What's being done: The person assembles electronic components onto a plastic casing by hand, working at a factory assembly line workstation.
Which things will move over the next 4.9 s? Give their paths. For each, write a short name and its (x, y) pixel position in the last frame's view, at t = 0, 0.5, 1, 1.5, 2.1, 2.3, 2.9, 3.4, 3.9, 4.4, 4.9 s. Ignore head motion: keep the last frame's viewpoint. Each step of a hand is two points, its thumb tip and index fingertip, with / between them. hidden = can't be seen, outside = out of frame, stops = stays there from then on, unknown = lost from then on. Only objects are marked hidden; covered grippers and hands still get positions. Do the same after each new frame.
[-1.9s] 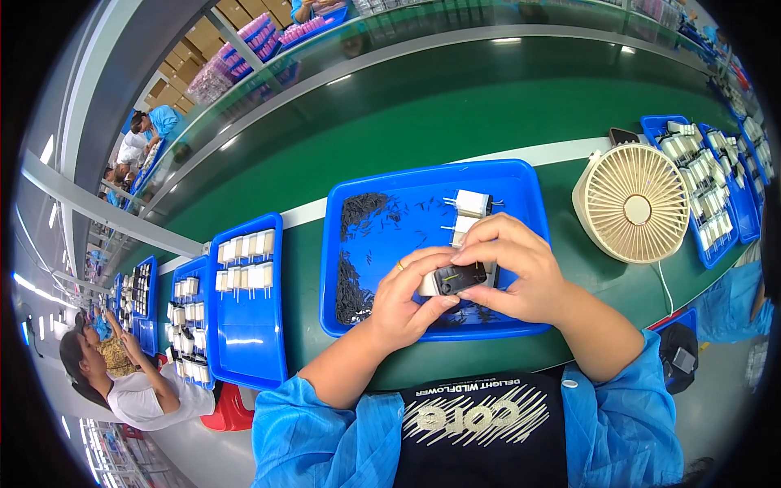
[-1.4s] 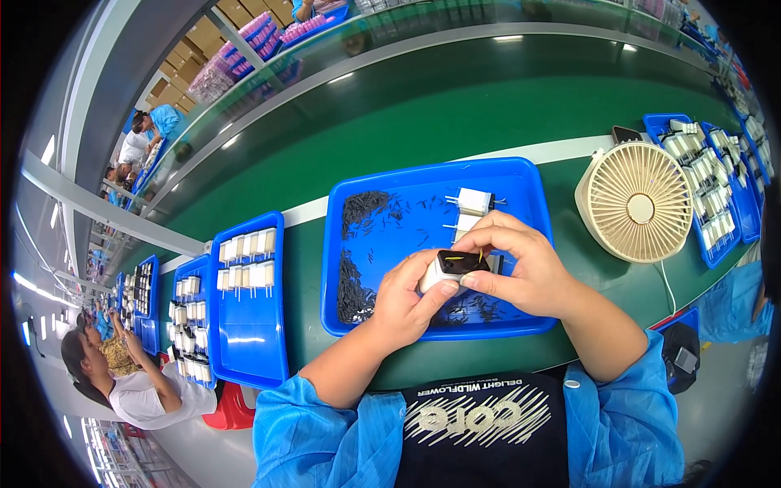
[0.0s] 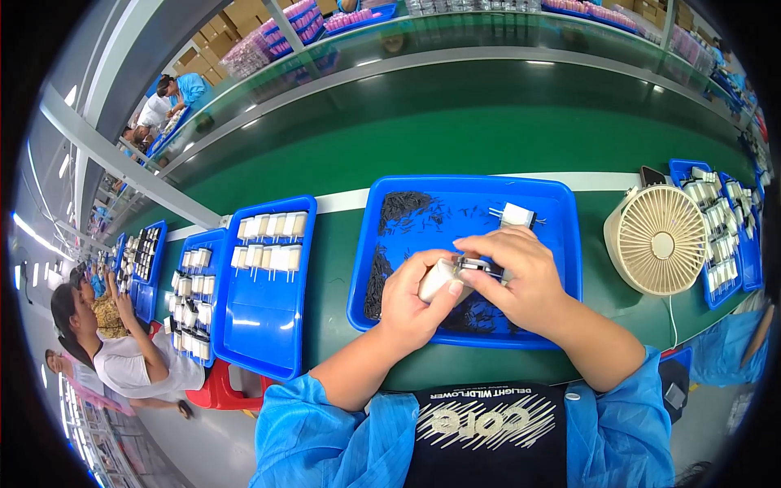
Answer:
white charger casing with thin wires: (444, 282) (453, 292) (464, 302) (499, 275) (453, 281) (452, 284) (452, 286) (454, 286) (448, 278) (451, 277) (454, 280)
left hand: (456, 284)/(447, 259) (453, 293)/(456, 266) (449, 283)/(475, 268) (502, 277)/(502, 264) (446, 272)/(460, 251) (446, 275)/(461, 256) (447, 282)/(459, 260) (465, 294)/(456, 258) (455, 286)/(447, 252) (466, 290)/(453, 257) (473, 290)/(464, 256)
right hand: (468, 277)/(465, 249) (461, 265)/(464, 257) (473, 284)/(464, 270) (523, 246)/(528, 248) (483, 293)/(481, 275) (486, 293)/(484, 281) (488, 276)/(493, 265) (491, 276)/(498, 269) (484, 279)/(485, 266) (488, 270)/(495, 261) (484, 276)/(485, 266)

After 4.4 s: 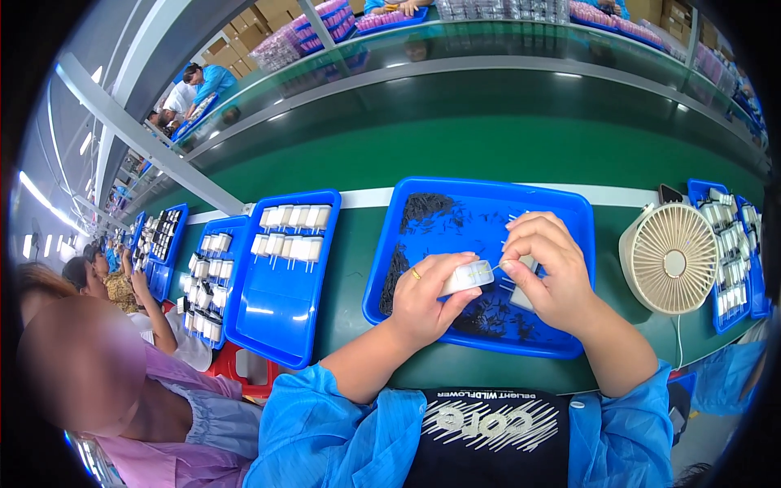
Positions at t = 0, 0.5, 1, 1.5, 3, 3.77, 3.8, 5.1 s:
left hand: (480, 291)/(470, 258) (487, 292)/(480, 258) (491, 298)/(484, 265) (489, 298)/(484, 264) (491, 299)/(483, 266) (482, 291)/(485, 265) (482, 291)/(486, 266) (485, 294)/(480, 263)
right hand: (502, 272)/(510, 264) (498, 278)/(500, 268) (501, 283)/(504, 277) (511, 269)/(516, 261) (506, 283)/(506, 275) (497, 278)/(499, 277) stops

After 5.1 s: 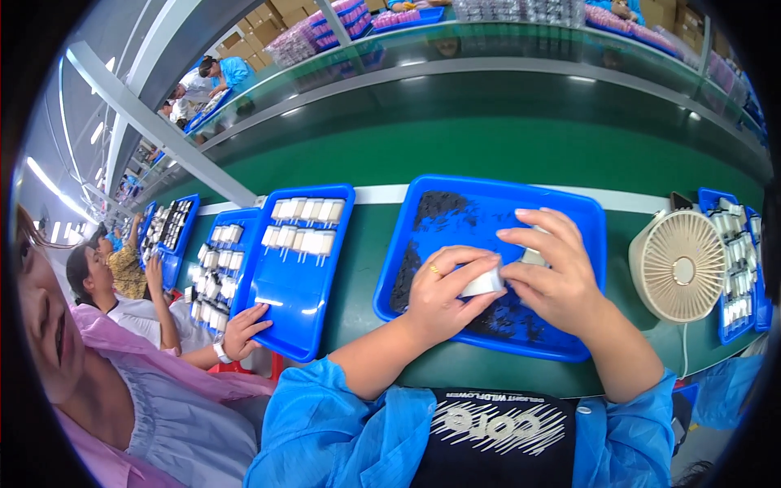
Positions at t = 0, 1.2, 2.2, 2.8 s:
white charger casing with thin wires: (482, 282) (503, 264) (500, 267) (497, 267)
left hand: (500, 291)/(497, 259) (508, 279)/(521, 256) (513, 281)/(507, 247) (507, 279)/(498, 250)
right hand: (516, 279)/(517, 269) (525, 262)/(524, 273) (527, 259)/(529, 255) (537, 238)/(534, 238)

